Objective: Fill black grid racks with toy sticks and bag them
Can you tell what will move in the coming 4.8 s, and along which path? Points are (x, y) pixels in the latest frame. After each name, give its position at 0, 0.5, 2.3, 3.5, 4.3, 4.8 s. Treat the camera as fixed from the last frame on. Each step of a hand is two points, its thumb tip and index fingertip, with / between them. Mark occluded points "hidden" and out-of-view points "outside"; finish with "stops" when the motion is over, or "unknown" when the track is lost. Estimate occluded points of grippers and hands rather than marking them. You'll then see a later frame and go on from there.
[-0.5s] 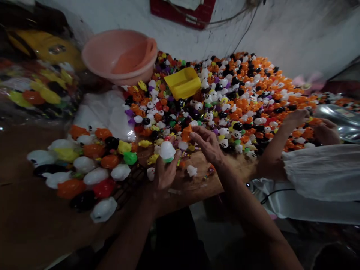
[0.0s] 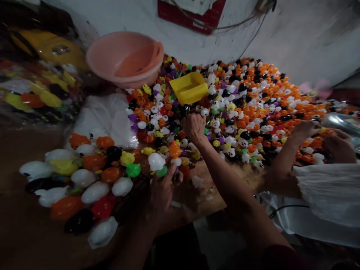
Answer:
white ghost toy stick with green collar: (157, 163) (169, 185) hidden (141, 223) outside outside
orange pumpkin toy stick: (175, 151) (177, 170) hidden (153, 212) (149, 177) (143, 182)
black round-headed toy stick: (187, 110) (180, 103) (124, 201) (120, 205) stops
left hand: (178, 161)/(180, 162) (187, 196)/(186, 183) unknown
right hand: (185, 118)/(186, 122) (186, 114)/(186, 116) (120, 212)/(124, 211) (151, 232)/(147, 229) (140, 191)/(139, 192) unknown

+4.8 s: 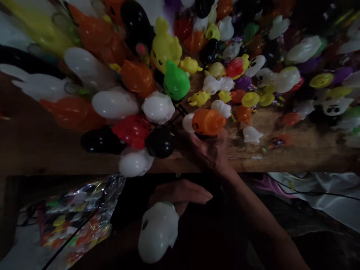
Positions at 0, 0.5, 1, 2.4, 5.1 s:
white ghost toy stick with green collar: (157, 231) (173, 201) (185, 179) (205, 98) (215, 138)
orange pumpkin toy stick: (195, 117) (183, 122) (190, 151) stops

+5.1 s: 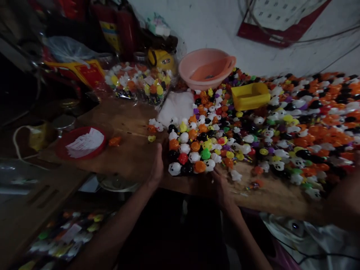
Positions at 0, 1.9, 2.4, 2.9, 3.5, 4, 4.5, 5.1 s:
clear plastic bag: hidden hidden hidden hidden hidden hidden (180, 105) (193, 89)
right hand: (206, 173)/(201, 171) (258, 138)/(251, 137) unknown

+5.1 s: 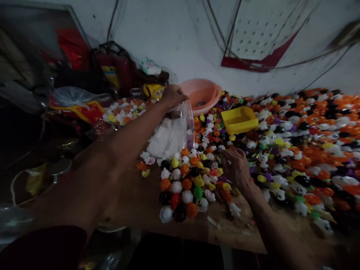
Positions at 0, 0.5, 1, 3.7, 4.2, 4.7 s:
white ghost toy stick with green collar: (202, 204) (202, 204) (202, 204) (202, 204) (202, 204) (199, 221)
orange pumpkin toy stick: (191, 211) (191, 211) (191, 211) (191, 211) (191, 211) (187, 228)
black round-headed toy stick: (179, 214) (179, 214) (179, 214) (179, 214) (179, 214) (174, 232)
black grid rack of toy sticks: (181, 186) (181, 186) (181, 186) (181, 186) (181, 186) (178, 195)
clear plastic bag: (181, 124) (202, 117) (223, 132) (183, 116) (178, 132) (176, 143)
left hand: (186, 98)/(182, 98) (210, 77)/(204, 82) (214, 120)/(222, 147) (147, 109)/(143, 98) (154, 135)/(155, 137) (159, 163)/(161, 159)
right hand: (221, 154)/(216, 153) (213, 106)/(212, 103) (229, 145)/(222, 130) (215, 136)/(213, 133) (198, 132)/(199, 139) (191, 154)/(194, 162)

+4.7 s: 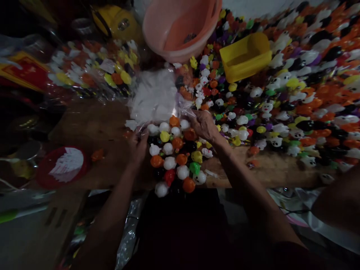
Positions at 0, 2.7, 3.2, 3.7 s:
white ghost toy stick with green collar: (200, 178) (217, 241) (215, 239) (215, 233)
orange pumpkin toy stick: (188, 185) (200, 248) (202, 240) hidden
black grid rack of toy sticks: (175, 158) (190, 204) (190, 196) (189, 192)
clear plastic bag: (163, 101) (185, 144) (182, 139) (187, 138)
left hand: (148, 128)/(151, 124) (172, 165)/(172, 165) unknown
right hand: (184, 112)/(190, 122) (206, 170)/(206, 170) (215, 163)/(215, 152) unknown

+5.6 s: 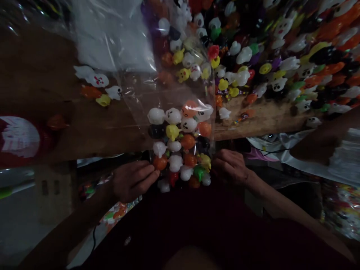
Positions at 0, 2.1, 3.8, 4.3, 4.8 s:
white ghost toy stick with green collar: (206, 179) (196, 118) hidden hidden (196, 123)
orange pumpkin toy stick: (195, 182) (183, 122) hidden hidden (183, 128)
black round-headed toy stick: hidden (165, 126) hidden hidden (168, 133)
black grid rack of toy sticks: (181, 149) (162, 95) stops
clear plastic bag: (172, 101) (163, 108) (166, 103) stops
small white paper label: hidden hidden (21, 128) (70, 152) (136, 185)
right hand: (217, 166)/(210, 165) (177, 145)/(174, 146) unknown

